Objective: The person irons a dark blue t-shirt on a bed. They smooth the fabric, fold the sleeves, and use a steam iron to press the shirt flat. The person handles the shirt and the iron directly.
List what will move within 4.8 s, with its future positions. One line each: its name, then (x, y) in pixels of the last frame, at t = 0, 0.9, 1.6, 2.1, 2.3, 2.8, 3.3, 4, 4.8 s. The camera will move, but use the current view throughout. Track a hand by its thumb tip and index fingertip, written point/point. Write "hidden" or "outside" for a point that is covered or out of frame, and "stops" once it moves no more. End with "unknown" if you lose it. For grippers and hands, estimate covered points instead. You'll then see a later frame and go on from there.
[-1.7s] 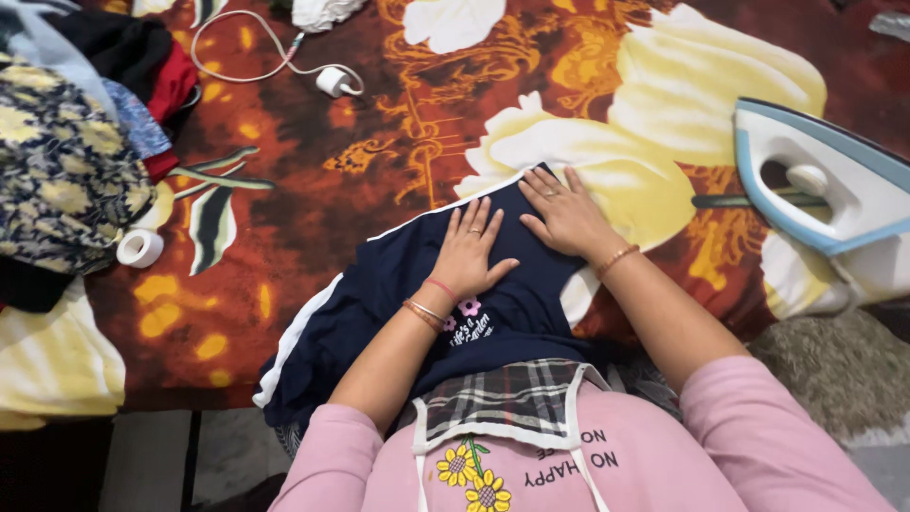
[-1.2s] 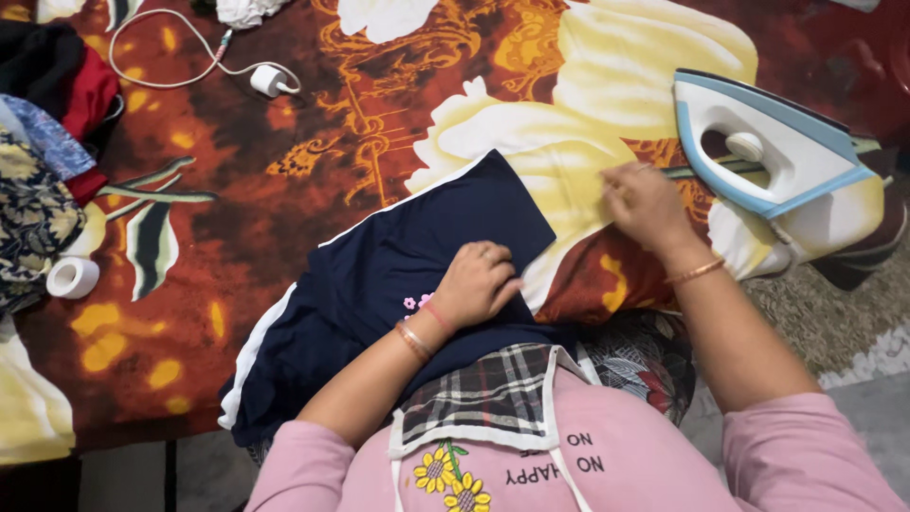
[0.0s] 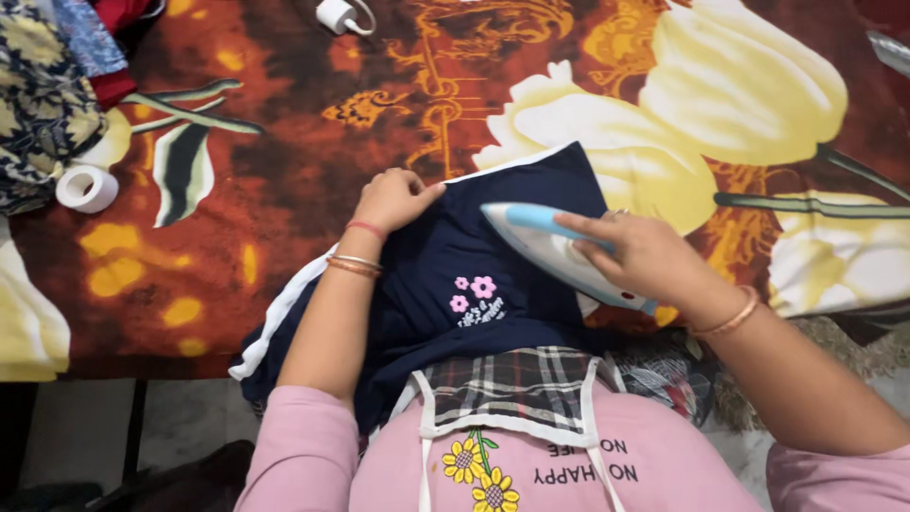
blue and white steam iron: (569, 253) (561, 220) (596, 168) (578, 174) (615, 172) (531, 186) (621, 257) (618, 198) (657, 232)
left hand: (440, 190)/(421, 197) (437, 193)/(427, 197) (436, 190)/(426, 198) (434, 185)/(422, 198) (435, 192)/(425, 200) (433, 190)/(425, 199) (431, 191)/(425, 198) (440, 180)/(429, 175) (577, 294)/(561, 293)
right hand: (581, 252)/(561, 219) (570, 220)/(547, 191) (606, 169)/(592, 137) (581, 173)/(572, 145) (619, 166)/(612, 134) (521, 187)/(516, 159) (625, 279)/(616, 245) (609, 168)/(634, 153) (632, 216)/(645, 189)

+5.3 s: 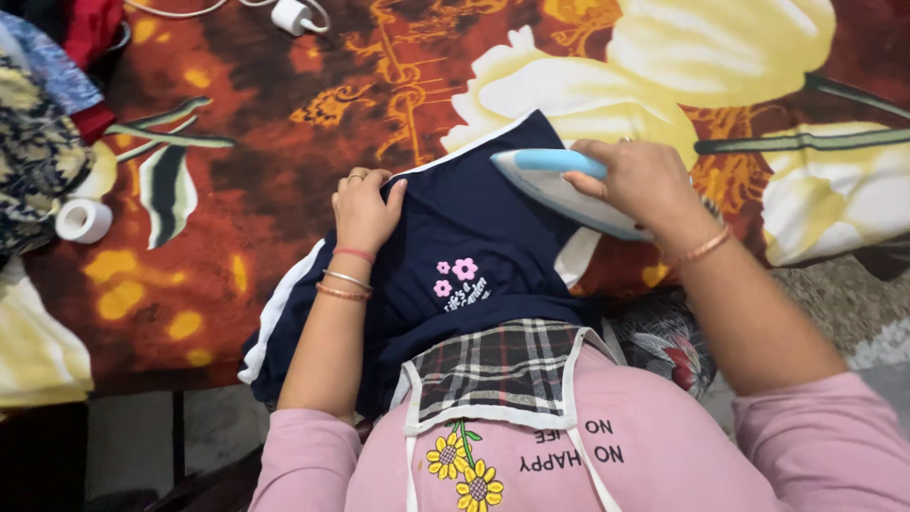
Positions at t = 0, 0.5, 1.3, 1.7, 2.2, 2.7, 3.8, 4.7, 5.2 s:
dark blue t-shirt: (427, 256) (416, 260) (421, 263) (424, 263) (423, 258) (418, 259) (424, 257) (433, 259) (503, 202)
blue and white steam iron: (576, 189) (557, 138) (470, 172) (572, 134) (616, 151) (467, 205) (574, 172) (747, 96) (755, 101)
left hand: (404, 181)/(390, 177) (387, 192)/(378, 203) (375, 186)/(375, 197) (374, 189)/(376, 196) (374, 187)/(378, 192) (376, 187)/(381, 192) (376, 186)/(382, 190) (412, 208)/(400, 204) outside
right hand: (567, 180)/(579, 147) (549, 137)/(539, 102) (467, 176)/(461, 142) (576, 133)/(574, 99) (606, 135)/(619, 96) (459, 195)/(472, 168) (550, 163)/(569, 134) (698, 123)/(701, 93) (570, 284)/(557, 247)

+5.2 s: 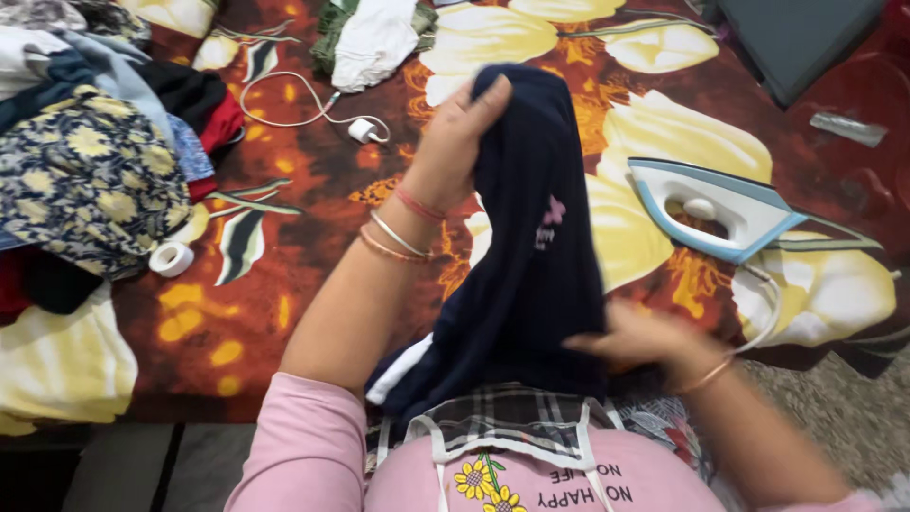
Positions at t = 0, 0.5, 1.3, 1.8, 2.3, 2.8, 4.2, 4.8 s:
dark blue t-shirt: (523, 256) (438, 83) (403, 142) (404, 165) (415, 187) (413, 202) (418, 184) (415, 199)
left hand: (497, 88)/(520, 86) (265, 123)/(276, 116) (422, 237)/(428, 213) (395, 298)/(400, 293) (423, 319)/(422, 304) (400, 335)/(403, 332) (502, 194)/(498, 195) (416, 295)/(414, 282)
right hand: (574, 343)/(564, 316) (426, 40)/outside (543, 174)/(534, 165) (566, 263)/(555, 259) (552, 295)/(550, 278) (559, 319)/(554, 311) (549, 234)/(554, 232) (565, 286)/(565, 272)

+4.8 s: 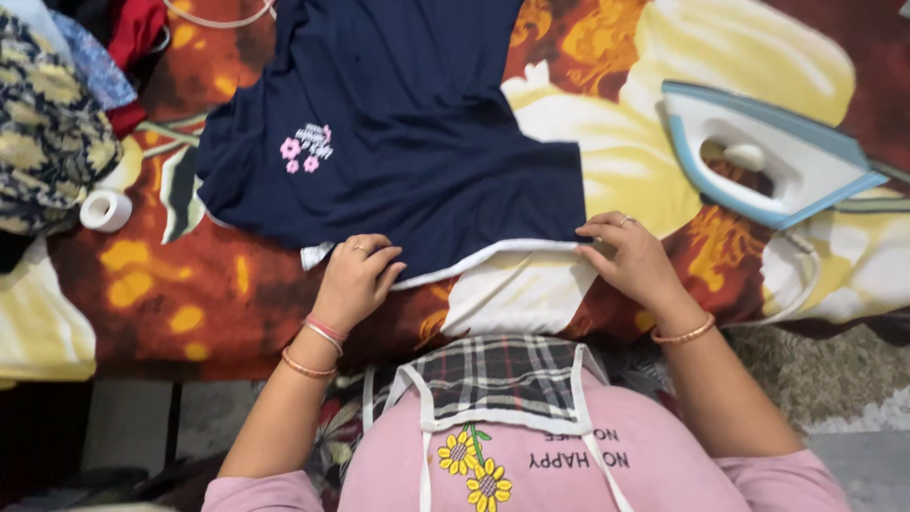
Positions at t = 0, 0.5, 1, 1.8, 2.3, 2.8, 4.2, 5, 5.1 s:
dark blue t-shirt: (398, 139) (399, 143) (398, 161) (398, 150) (397, 158) stops
left hand: (405, 263)/(402, 247) (392, 288)/(390, 288) (374, 320)/(375, 318) (553, 302)/(570, 272) (563, 307)/(562, 298) (445, 306)/(451, 281) (546, 319)/(566, 281) (560, 313)/(571, 259) (563, 331)/(576, 277)
right hand: (582, 246)/(583, 229) (590, 253)/(586, 246) (572, 296)/(565, 286) (563, 182)/(570, 176) (563, 186)/(566, 177) (531, 202)/(515, 195) (534, 258)/(526, 230) (596, 237)/(595, 211) (643, 215)/(644, 195)

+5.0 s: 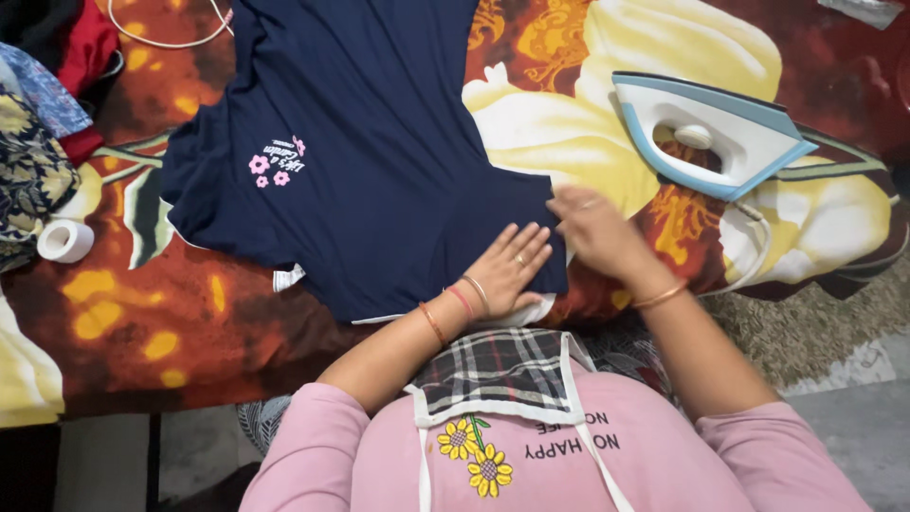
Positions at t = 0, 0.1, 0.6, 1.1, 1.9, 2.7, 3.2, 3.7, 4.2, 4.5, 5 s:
dark blue t-shirt: (370, 156) (368, 159) (365, 160) (373, 170) (374, 180) (373, 171) (376, 172) (379, 175) (371, 174) stops
blue and white steam iron: (705, 135) (705, 135) (604, 147) (528, 245) (516, 242) (503, 245) (534, 232) (552, 219) (548, 206) (541, 221) (560, 244)
left hand: (538, 296)/(544, 242) (542, 312)/(551, 259) (356, 291)/(322, 270) (352, 305)/(342, 316) (339, 312)/(334, 315) (339, 314)/(335, 316) (339, 316)/(337, 317) (341, 317)/(337, 319) (338, 319)/(334, 319) (342, 321)/(338, 322) (325, 308)/(314, 313)
right hand: (566, 218)/(563, 193) (608, 193)/(608, 174) (621, 153)/(610, 123) (557, 250)/(532, 235) (542, 267)/(512, 254) (514, 277)/(487, 261) (543, 244)/(524, 222) (555, 217)/(550, 189) (552, 199)/(552, 172) (551, 224)/(542, 206) (559, 265)/(551, 242)

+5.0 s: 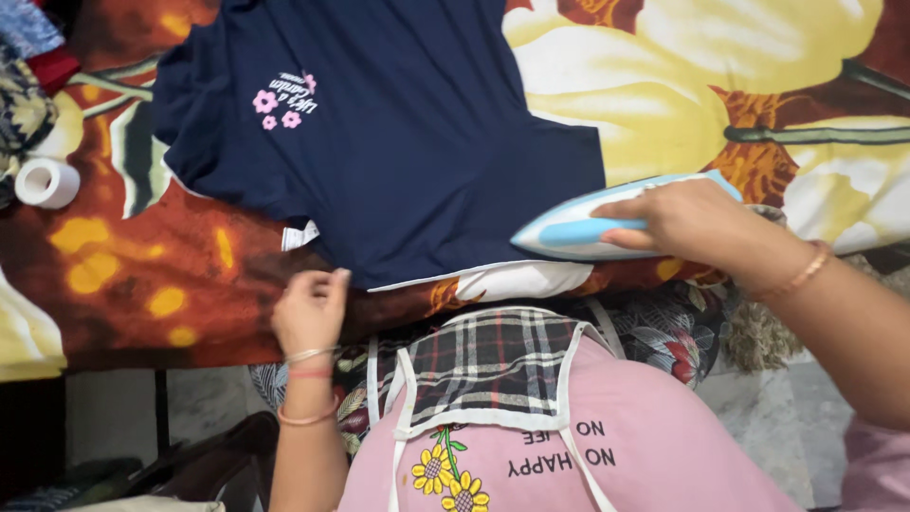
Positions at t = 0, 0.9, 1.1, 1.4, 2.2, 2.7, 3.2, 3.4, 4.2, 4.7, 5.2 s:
dark blue t-shirt: (395, 125) (391, 105) (390, 102) (388, 96) (388, 96) (389, 92) (394, 101) (395, 99) (393, 102) (386, 103) (385, 106)
blue and white steam iron: (619, 220) (662, 181) (804, 99) (767, 125) stops
left hand: (344, 269)/(332, 274) (527, 239)/(538, 206) (535, 222)/(556, 184) (533, 224)/(555, 186) (531, 244)/(549, 195) (538, 293)/(566, 244) (549, 300)/(582, 258) (556, 302)/(586, 262) (412, 279)/(426, 250) (379, 285)/(406, 254) (569, 231)/(571, 170)
right hand: (608, 240)/(598, 213) (641, 163)/(663, 138) (696, 147)/(716, 105) (622, 214)/(620, 204) (604, 259)/(607, 247) (578, 136)/(593, 132) (596, 125)/(603, 128) (579, 139)/(577, 120) (515, 204)/(544, 139) (513, 249)/(544, 150) (556, 283)/(594, 197)

